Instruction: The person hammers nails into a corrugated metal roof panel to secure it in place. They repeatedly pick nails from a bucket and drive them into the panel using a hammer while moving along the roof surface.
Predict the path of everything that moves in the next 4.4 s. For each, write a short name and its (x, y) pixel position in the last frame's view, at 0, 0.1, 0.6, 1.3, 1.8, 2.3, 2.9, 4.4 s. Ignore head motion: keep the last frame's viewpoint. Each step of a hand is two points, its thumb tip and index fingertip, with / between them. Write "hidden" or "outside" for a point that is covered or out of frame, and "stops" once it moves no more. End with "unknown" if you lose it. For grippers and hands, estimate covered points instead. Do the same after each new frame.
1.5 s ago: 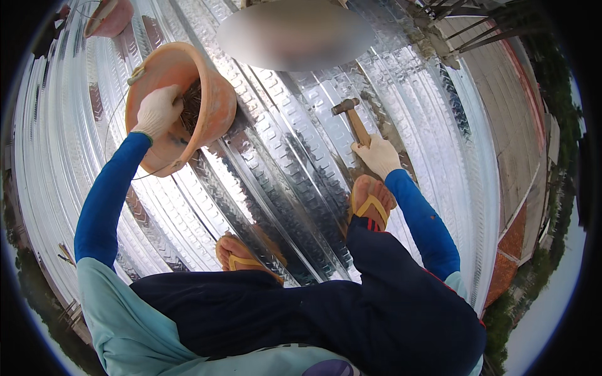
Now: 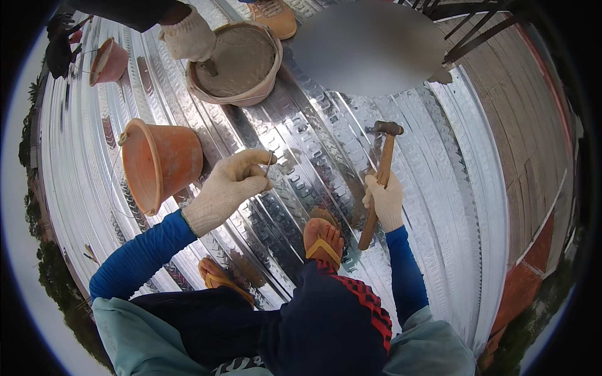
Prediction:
wooden-handled hammer: (383, 174) (382, 174) (389, 179) (387, 187) (385, 178) (388, 177) (394, 154) (418, 111)
metal nail: (269, 164) (292, 159) (356, 113) (354, 106) (368, 80) (370, 83) (369, 83) (364, 81)
left hand: (264, 181)/(270, 166) (285, 172)/(290, 163) (351, 113)/(350, 108) (353, 104)/(356, 97) (367, 84)/(367, 80) stops
right hand: (368, 177)/(372, 177) (368, 180)/(371, 179) (372, 185)/(376, 184) (370, 194)/(374, 191) (370, 181)/(373, 181) (372, 179)/(375, 180) (381, 166)/(399, 150) (388, 136)/(412, 113)

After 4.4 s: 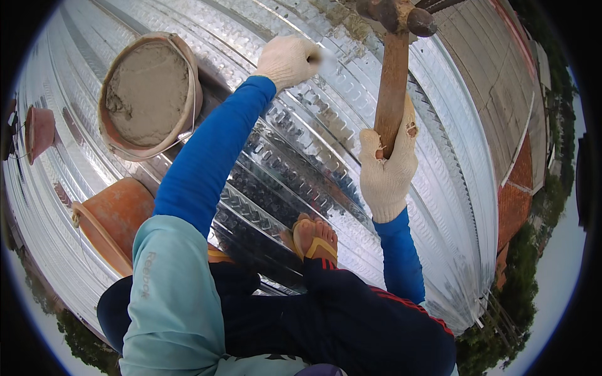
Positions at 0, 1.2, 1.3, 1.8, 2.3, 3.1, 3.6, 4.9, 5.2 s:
wooden-handled hammer: (391, 94) (375, 104) (374, 108) (366, 111) (365, 120) (364, 123) (364, 122) (360, 121) (366, 115)
metal nail: (313, 59) (317, 62) (323, 62) (322, 62) (324, 66) (324, 64) hidden hidden hidden
right hand: (359, 131)/(384, 98) (357, 134)/(382, 105) (355, 129)/(378, 101) (355, 131)/(373, 106) (351, 136)/(364, 118) (349, 134)/(365, 115) (348, 132)/(362, 114) (345, 131)/(360, 112) (342, 127)/(357, 111)

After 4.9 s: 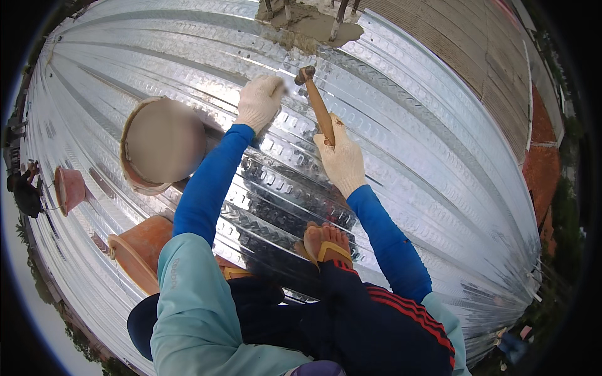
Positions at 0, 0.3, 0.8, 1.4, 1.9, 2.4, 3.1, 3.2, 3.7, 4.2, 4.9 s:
wooden-handled hammer: (324, 120) (329, 113) (330, 122) (336, 121) (333, 121) (344, 106) (336, 113) stops
left hand: (283, 86)/(282, 83) (284, 82)/(280, 78) (273, 78)/(262, 77) (276, 82)/(264, 83) (269, 93)/(251, 83) (285, 103)/(253, 88) stops
right hand: (322, 135)/(334, 115) (319, 133)/(332, 115) (312, 136)/(325, 118) (317, 136)/(330, 120) (323, 128)/(330, 121) (347, 112)/(362, 113) (300, 86)/(311, 81) (300, 86)/(310, 82) (301, 87)/(312, 83) stops

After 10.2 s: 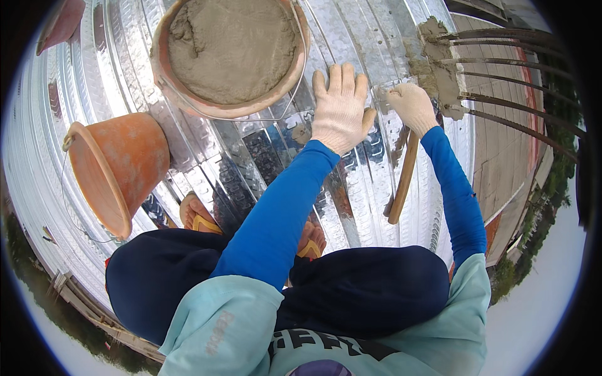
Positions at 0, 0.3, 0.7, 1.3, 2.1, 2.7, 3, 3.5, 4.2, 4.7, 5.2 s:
metal nail: (388, 91) (382, 94) (387, 92) (383, 94) (381, 98) (378, 88) (379, 94) (374, 93) (368, 101) (388, 49) (90, 157)
left hand: (367, 112)/(358, 78) (366, 112)/(356, 77) (370, 114)/(361, 80) (366, 112)/(356, 79) (367, 111)/(357, 77) (366, 108)/(355, 76) (369, 111)/(358, 77) (364, 111)/(355, 79) (364, 111)/(354, 78) (371, 113)/(360, 78) (323, 165)/(323, 155)
right hand: (386, 94)/(392, 100) (385, 97)/(391, 105) (387, 93)/(393, 100) (383, 97)/(388, 103) (384, 96)/(391, 104) (388, 95)/(390, 92) (392, 104)/(394, 104) (387, 104)/(391, 102) (380, 105)/(387, 107) (392, 59)/(399, 64) (96, 153)/(94, 133)

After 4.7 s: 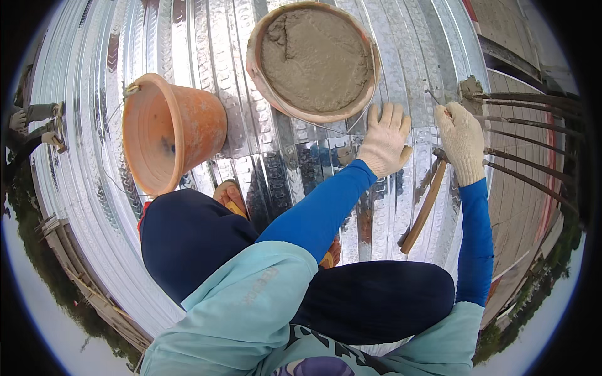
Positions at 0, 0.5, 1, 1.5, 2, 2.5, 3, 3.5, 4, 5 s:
metal nail: (434, 98) (171, 105) (301, 159) (349, 176) (346, 176) (346, 178) (346, 177) (347, 178) (351, 182) hidden
metal nail: hidden hidden hidden hidden hidden hidden hidden hidden (205, 95) (156, 145)
left hand: (408, 150)/(406, 118) (362, 183)/(364, 175) (170, 122)/(173, 117) (203, 113)/(209, 107) (200, 123)/(207, 113) (203, 121)/(210, 112) (208, 114)/(213, 102) (213, 107)/(214, 102) (203, 104)/(206, 107) (154, 169)/(161, 155)
right hand: (435, 107)/(440, 112) (185, 102)/(186, 86) (306, 147)/(315, 144) (349, 168)/(361, 166) (343, 166)/(354, 165) (345, 169)/(357, 167) (346, 169)/(358, 167) (346, 168)/(358, 167) (349, 173)/(360, 171) (414, 192)/(424, 192)

